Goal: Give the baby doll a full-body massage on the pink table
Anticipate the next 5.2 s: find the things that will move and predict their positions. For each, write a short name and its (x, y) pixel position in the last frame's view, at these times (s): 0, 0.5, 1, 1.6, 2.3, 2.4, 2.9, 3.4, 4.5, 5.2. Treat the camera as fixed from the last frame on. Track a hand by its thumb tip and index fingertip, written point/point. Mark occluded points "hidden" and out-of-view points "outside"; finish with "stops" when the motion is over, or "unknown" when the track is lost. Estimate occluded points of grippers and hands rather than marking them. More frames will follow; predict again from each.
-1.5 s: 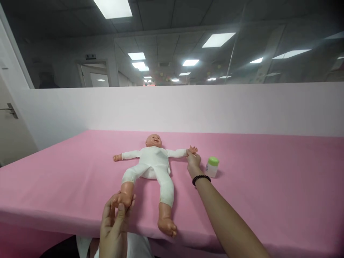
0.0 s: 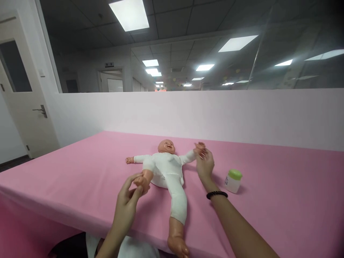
left hand: (142, 185)/(142, 176) (151, 171)/(150, 165) (126, 210)/(125, 198) (155, 172)/(154, 166) (131, 194)/(130, 184) (143, 176)/(142, 169) (145, 176)/(143, 169) (129, 214)/(125, 204) (129, 227)/(125, 212) (161, 174)/(163, 169)
right hand: (196, 152)/(201, 149) (188, 153)/(190, 149) unknown

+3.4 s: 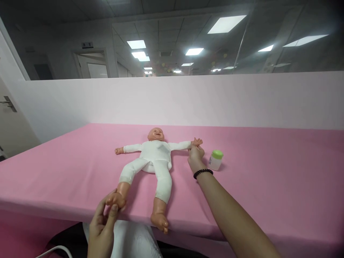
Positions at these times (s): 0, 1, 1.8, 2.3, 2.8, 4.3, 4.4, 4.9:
left hand: (118, 201)/(115, 193) (119, 213)/(116, 200) (149, 161)/(151, 156) unknown
right hand: (191, 140)/(194, 138) (191, 146)/(192, 144) (166, 147)/(164, 142) (191, 148)/(196, 144) (190, 152)/(193, 150) (166, 145)/(165, 136) (176, 141)/(182, 133) (175, 149)/(188, 142)

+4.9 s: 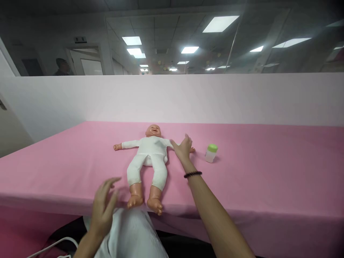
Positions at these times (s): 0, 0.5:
left hand: (118, 187)/(120, 178) (123, 144)/(119, 145)
right hand: (172, 144)/(183, 138) (158, 199)/(163, 190)

